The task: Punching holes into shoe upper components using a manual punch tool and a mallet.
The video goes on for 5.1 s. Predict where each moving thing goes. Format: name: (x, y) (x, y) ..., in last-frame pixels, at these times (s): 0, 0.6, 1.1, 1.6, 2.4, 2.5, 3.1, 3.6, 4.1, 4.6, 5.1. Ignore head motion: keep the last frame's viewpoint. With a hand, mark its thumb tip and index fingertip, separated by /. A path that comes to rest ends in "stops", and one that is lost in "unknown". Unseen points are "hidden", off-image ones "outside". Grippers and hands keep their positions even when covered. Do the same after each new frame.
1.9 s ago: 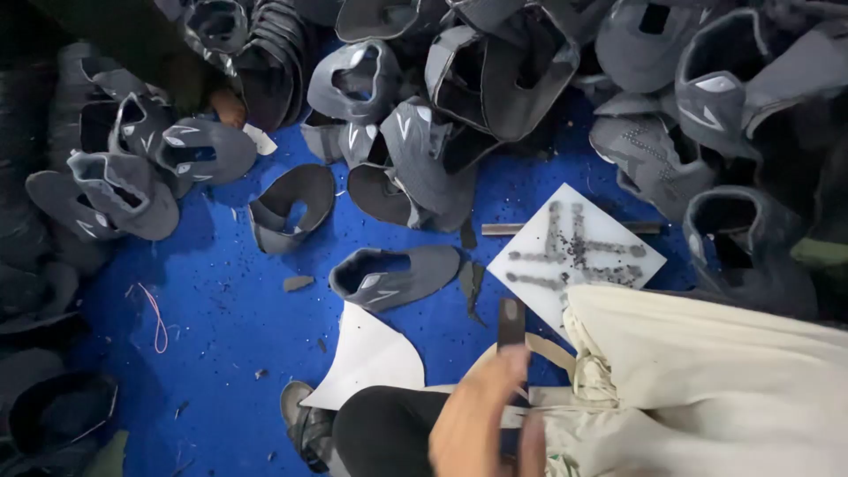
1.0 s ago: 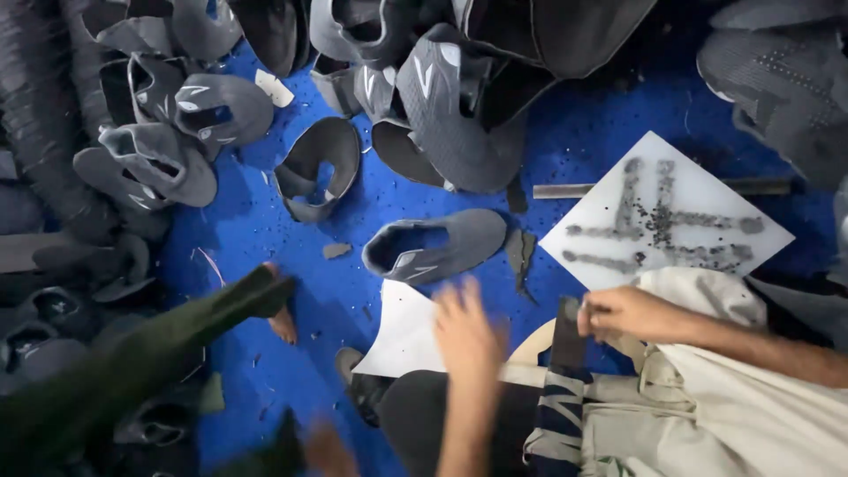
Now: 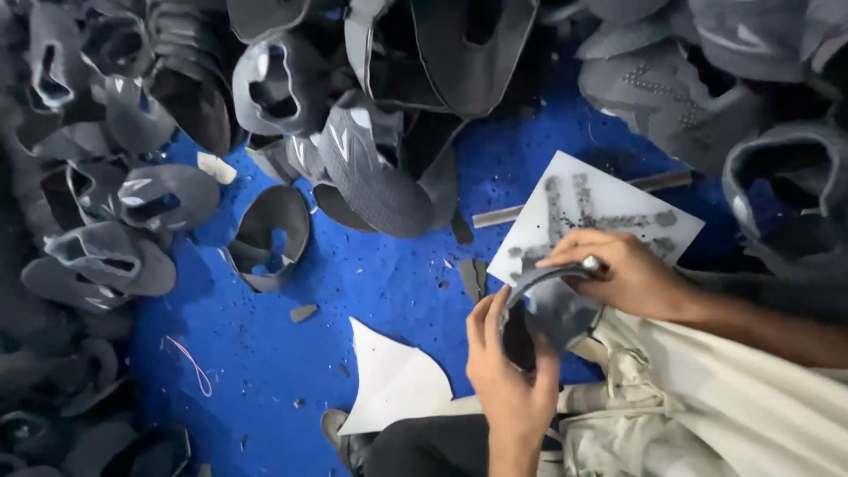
flat metal bar mallet with cloth-wrapped handle: (550, 444) (550, 444) (550, 444) (550, 444) (478, 370) (503, 474) (512, 367) (553, 307) outside (503, 347) (529, 306)
small steel hole punch: (592, 266) (555, 149) (584, 173) (606, 193) (574, 228) (576, 235) (580, 206) (587, 207) (579, 204) (576, 187) (590, 155)
gray knit shoe upper with white logos: (550, 311) (520, 183) (572, 229) (570, 225) (570, 221) (572, 222) (567, 227) (573, 215) (568, 220) (571, 229) (571, 217)
left hand: (538, 334)/(508, 290) (479, 231)/(490, 173) (548, 305)/(573, 259) (575, 365)/(563, 315) (564, 443)/(488, 372) (570, 412)/(505, 373) (561, 394)/(529, 383) (577, 348)/(546, 331) (555, 391)/(511, 379) (555, 379)/(517, 369) (566, 347)/(539, 332)
right hand: (571, 287)/(551, 265) (535, 173)/(520, 125) (635, 253)/(590, 221) (602, 207)/(591, 198) (575, 233)/(561, 231) (573, 237)/(554, 233) (571, 200)/(565, 207) (582, 209)/(572, 202) (569, 217)/(564, 219) (569, 179)/(560, 187) (576, 166)/(567, 169)

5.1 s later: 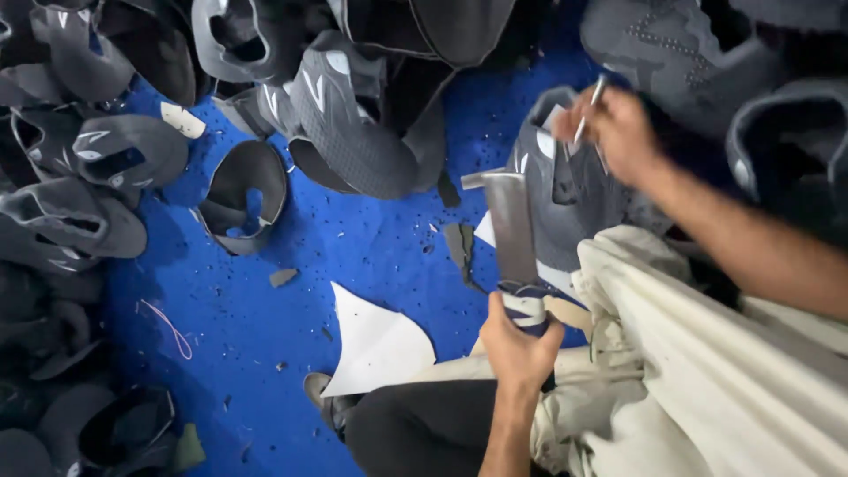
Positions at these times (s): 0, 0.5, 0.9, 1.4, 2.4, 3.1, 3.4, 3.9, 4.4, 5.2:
flat metal bar mallet with cloth-wrapped handle: (518, 272) (493, 386) (495, 298) (478, 443) (487, 284) (414, 431) (518, 261) (517, 243) (511, 364) (511, 364)
small steel hole punch: (588, 110) (567, 137) (547, 151) (535, 179) (550, 143) (545, 143) (551, 143) (540, 149) (614, 131) (599, 164)
gray knit shoe upper with white logos: (344, 122) (344, 122) (344, 122) (344, 122) (344, 122) (344, 122) (344, 122) (344, 122) (344, 122) (313, 127)
left hand: (554, 314)/(527, 299) (548, 297)/(505, 301) (535, 338)/(509, 328) (547, 343)/(497, 335) (544, 324)/(507, 317) (521, 334)/(467, 326) (546, 296)/(516, 281) (532, 277)/(501, 272) (522, 219)/(481, 208) (326, 176)/(335, 131)
right hand: (572, 122)/(563, 125) (567, 128)/(560, 129) (547, 138)/(541, 143) (540, 185)/(526, 184) (544, 146)/(538, 153) (538, 136)/(532, 144) (544, 139)/(534, 140) (537, 131)/(528, 132) (607, 125)/(607, 97) (589, 172)/(568, 169)

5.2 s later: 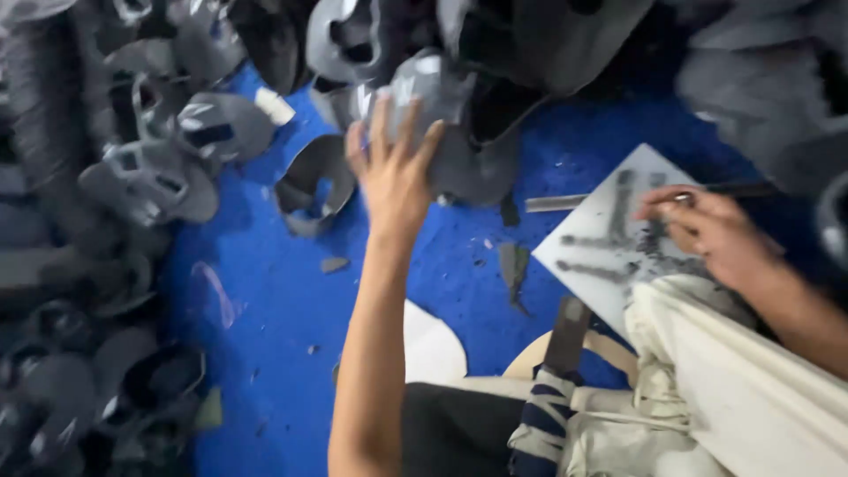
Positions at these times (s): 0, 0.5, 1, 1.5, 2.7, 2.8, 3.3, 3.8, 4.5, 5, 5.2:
flat metal bar mallet with cloth-wrapped handle: (553, 384) (553, 384) (553, 384) (579, 366) (598, 325) (609, 321) (588, 328) (632, 286) (599, 277) (613, 288) (561, 287)
small steel hole punch: (684, 200) (684, 193) (684, 186) (684, 179) (651, 229) (653, 229) (665, 194) (671, 178) (680, 154) (687, 159) (674, 146)
gray knit shoe upper with white logos: (424, 122) (625, 212) (640, 216) (640, 215) (644, 210) (648, 209) (645, 217) (652, 215) (647, 218) (652, 227) (644, 217)
left hand: (424, 168)/(445, 128) (588, 201)/(588, 184) (599, 292)/(634, 258) (610, 382)/(593, 327) (634, 348)/(601, 332) (636, 334)/(605, 319) (621, 367)/(590, 356) (633, 337)/(608, 320) (640, 330)/(608, 312) (642, 325)/(609, 308) (632, 327)/(576, 305)
right hand: (672, 206)/(649, 201) (653, 211)/(653, 155) (706, 264)/(670, 223) (667, 193)/(661, 188) (647, 236)/(629, 216) (651, 237)/(628, 217) (657, 185)/(649, 194) (653, 216)/(638, 208) (663, 163)/(651, 165) (672, 151)/(665, 160) (666, 140)/(659, 145)

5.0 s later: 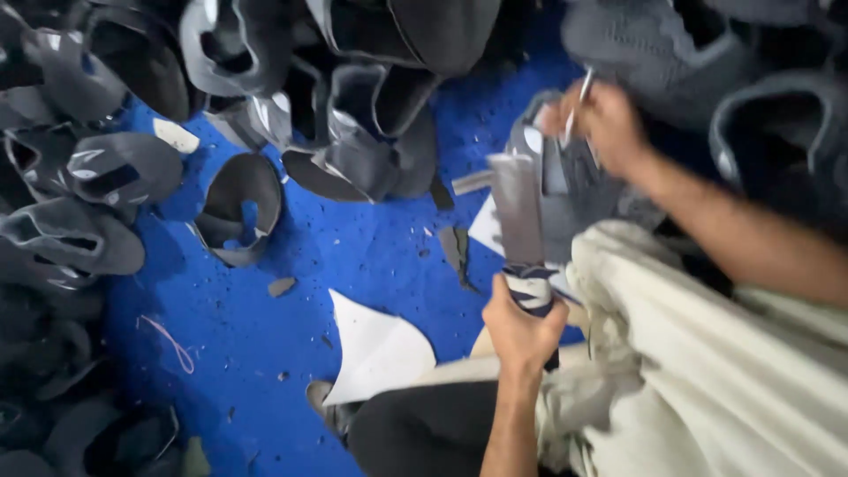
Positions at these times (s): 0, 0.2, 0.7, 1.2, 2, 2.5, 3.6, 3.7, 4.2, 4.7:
flat metal bar mallet with cloth-wrapped handle: (523, 254) (459, 272) (501, 274) (459, 438) (502, 264) (469, 373) (428, 434) (464, 348) (499, 347) (491, 366)
small steel hole punch: (578, 106) (563, 96) (566, 92) (549, 126) (525, 177) (525, 146) (529, 107) (524, 122) (606, 121) (635, 137)
gray knit shoe upper with white logos: (563, 179) (553, 171) (553, 173) (553, 172) (554, 169) (550, 175) (544, 173) (545, 178) (548, 167) (505, 237)
left hand: (561, 283)/(530, 272) (539, 293)/(483, 284) (540, 310)/(512, 301) (509, 349)/(468, 352) (520, 298)/(494, 300) (519, 295)/(485, 291) (508, 314)/(448, 303) (517, 279)/(480, 271) (512, 313)/(469, 286) (456, 208)/(420, 168)

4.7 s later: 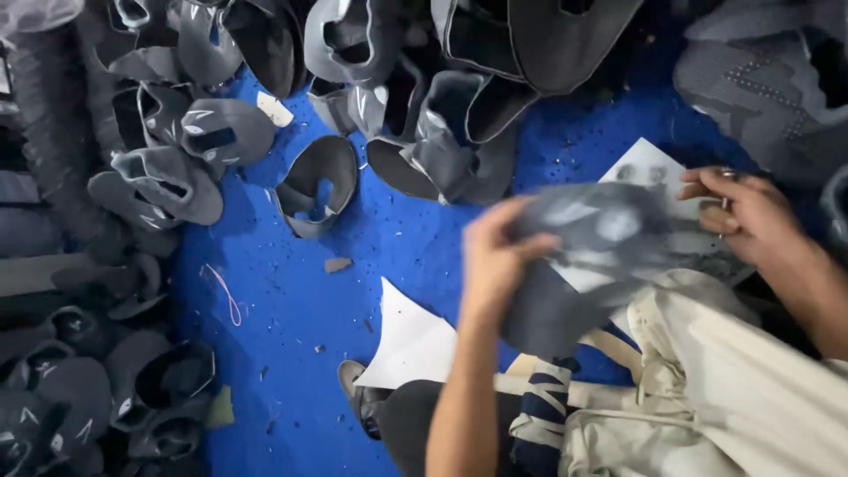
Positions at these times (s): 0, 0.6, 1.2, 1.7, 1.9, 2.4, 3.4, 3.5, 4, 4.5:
flat metal bar mallet with cloth-wrapped handle: (543, 397) (543, 397) (543, 397) (543, 397) (543, 397) (543, 397) (555, 413) (632, 276) (528, 326) (595, 285)
small steel hole punch: (726, 189) (696, 195) (684, 117) (685, 148) (686, 159) (687, 184) (646, 218) (647, 211) (653, 176) (663, 170)
gray knit shoe upper with dark lining: (421, 162) (575, 189) (633, 144) (638, 157) (634, 193) (628, 202) stops
left hand: (540, 222)/(511, 178) (596, 278)/(600, 259) (592, 185)/(611, 142) (588, 209)/(614, 167) (580, 243)/(611, 211) (619, 317)/(625, 271) (608, 351)/(580, 326) (621, 332)/(593, 311) (600, 375)/(563, 358) (613, 330)/(585, 315)
right hand: (705, 165)/(695, 173) (694, 192)/(660, 189) (679, 143)/(654, 112) (708, 174)/(670, 127) (704, 209)/(661, 172) (679, 203)/(669, 185) (644, 219)/(620, 204) (646, 215)/(626, 201) (640, 184)/(634, 191) (647, 178)/(636, 180)

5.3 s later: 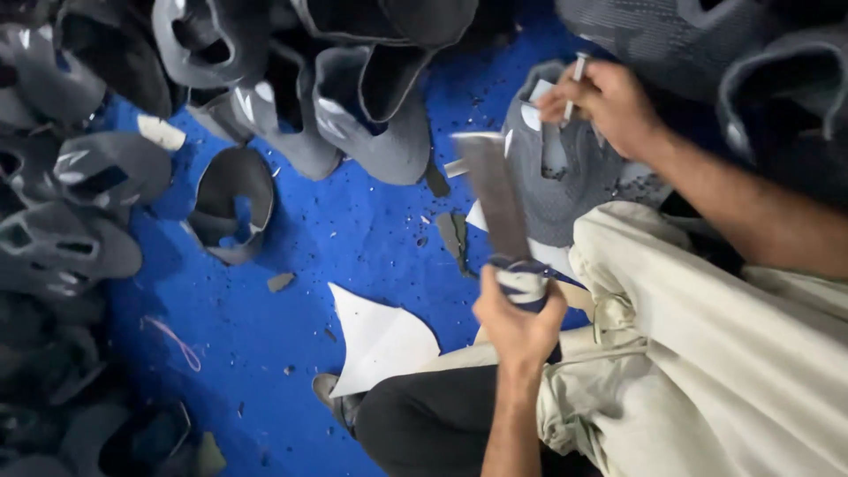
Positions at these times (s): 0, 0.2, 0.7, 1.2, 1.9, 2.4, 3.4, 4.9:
flat metal bar mallet with cloth-wrapped handle: (507, 245) (407, 408) (486, 254) (521, 246) (510, 265) (513, 265) (475, 387) (539, 356)
small steel hole punch: (572, 90) (564, 103) (568, 74) (583, 69) (521, 171) (528, 156) (526, 112) hidden
gray knit shoe upper with dark lining: (559, 152) (553, 155) (557, 155) (562, 154) (554, 153) (559, 152) (554, 159) (554, 135)
left hand: (556, 278)/(526, 270) (541, 292)/(506, 293) (550, 291)/(514, 287) (559, 275)/(525, 260) (536, 301)/(505, 297) (526, 291)/(493, 285) (524, 294)/(487, 295) (515, 133)/(480, 133)
right hand: (563, 99)/(555, 104) (556, 102)/(548, 109) (562, 69)/(554, 77) (564, 82)/(561, 90) (531, 168)/(515, 166) (528, 155)/(519, 150) (519, 119)/(515, 123) (611, 90)/(609, 84)

